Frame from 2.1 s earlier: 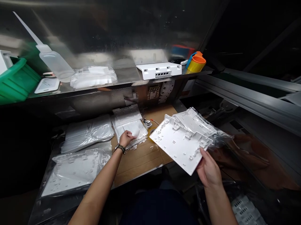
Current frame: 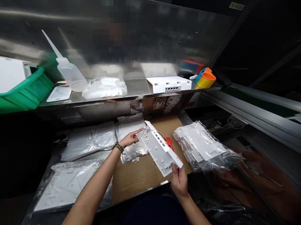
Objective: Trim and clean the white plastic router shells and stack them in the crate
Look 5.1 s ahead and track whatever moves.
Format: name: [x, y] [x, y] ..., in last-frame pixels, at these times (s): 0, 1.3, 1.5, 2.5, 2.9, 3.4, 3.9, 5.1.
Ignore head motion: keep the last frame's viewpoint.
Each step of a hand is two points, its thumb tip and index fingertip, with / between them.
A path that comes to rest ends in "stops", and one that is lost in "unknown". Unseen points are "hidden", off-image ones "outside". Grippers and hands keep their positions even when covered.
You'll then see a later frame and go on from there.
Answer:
white plastic router shell: [161, 149] [173, 157] [190, 149] [211, 137] [203, 138] stops
clear plastic bag: [136, 137] [194, 167] [212, 160] [218, 146] [209, 146] stops
white plastic router shell: outside outside outside outside outside outside outside [168, 175]
left hand: [138, 140]/[143, 130] outside/[264, 224] outside/[231, 218] [199, 172]/[180, 153] [204, 156]/[199, 143] [213, 161]/[214, 150] [213, 162]/[218, 152] [136, 173]/[155, 167]
right hand: [172, 166]/[172, 156] [203, 161]/[190, 151] [225, 157]/[206, 148] [238, 153]/[232, 145] [215, 154]/[210, 148] [286, 119]/[277, 115] outside [203, 154]/[197, 147]

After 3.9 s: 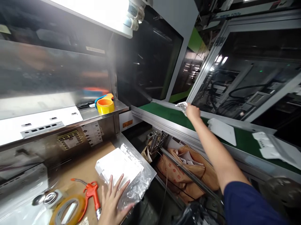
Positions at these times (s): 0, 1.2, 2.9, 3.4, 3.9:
white plastic router shell: [183, 108] outside hidden hidden hidden
small white cleaning pad: [69, 213] hidden outside outside outside
right hand: [185, 108]/[186, 107] outside outside outside outside

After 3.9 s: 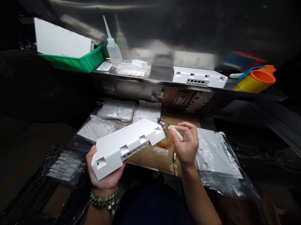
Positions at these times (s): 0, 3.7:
white plastic router shell: [127, 147] [120, 146]
small white cleaning pad: [177, 133] [139, 150]
left hand: [95, 149]/[101, 142] [96, 164]/[91, 148]
right hand: [172, 130]/[172, 129] [145, 150]/[144, 147]

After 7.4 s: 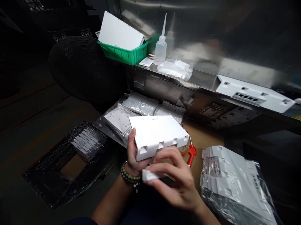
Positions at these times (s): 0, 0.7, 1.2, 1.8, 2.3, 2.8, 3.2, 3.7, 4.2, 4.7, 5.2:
white plastic router shell: [158, 134] [160, 141] [163, 140] [171, 145] [165, 147] [146, 133] [147, 131] [148, 133] [150, 134] [154, 130] [148, 133]
small white cleaning pad: [150, 176] [206, 139] [216, 148] [213, 151] [203, 155] [185, 131] [177, 133] [150, 155] [157, 160] [174, 159] [205, 147]
left hand: [136, 128]/[151, 124] [119, 136]/[135, 130] [150, 141]/[149, 136] [153, 146]/[156, 144] [145, 133]/[156, 132] [130, 126]/[139, 122] [130, 122]/[142, 119] unknown
right hand: [152, 173]/[151, 168] [206, 137]/[197, 141] [216, 145]/[213, 143] [219, 145]/[205, 147] [208, 149]/[198, 148] [185, 131]/[185, 131] [173, 132]/[173, 130] [151, 158]/[149, 155] [162, 162]/[161, 160] [170, 158]/[169, 154] [204, 147]/[202, 143]

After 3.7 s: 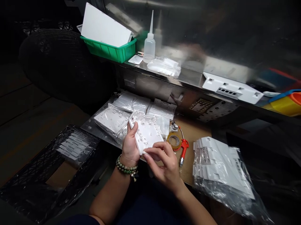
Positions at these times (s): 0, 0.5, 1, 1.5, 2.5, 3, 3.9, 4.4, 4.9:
white plastic router shell: [143, 130] [145, 132] [148, 128] [142, 130] [150, 149] [153, 151] [151, 152] [135, 154] hidden
small white cleaning pad: [146, 152] [152, 155] [167, 152] [193, 138] [192, 121] [194, 126] [162, 137] [173, 142] [173, 142]
red air blow gun: [184, 146] [184, 146] [184, 146] [184, 146] [184, 146] [184, 146] [184, 146] [183, 143] [194, 148]
right hand: [147, 154]/[145, 151] [158, 157]/[157, 155] [165, 152]/[164, 149] [195, 138]/[193, 135] [193, 120]/[191, 118] [192, 124]/[191, 122] [164, 136]/[163, 133] [181, 142]/[182, 140] [190, 148]/[184, 147]

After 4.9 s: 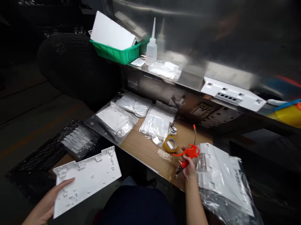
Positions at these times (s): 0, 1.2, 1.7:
red air blow gun: [190, 153] [146, 180] [187, 151]
right hand: [185, 152]/[180, 150] [143, 189]/[148, 189] [185, 148]/[184, 151]

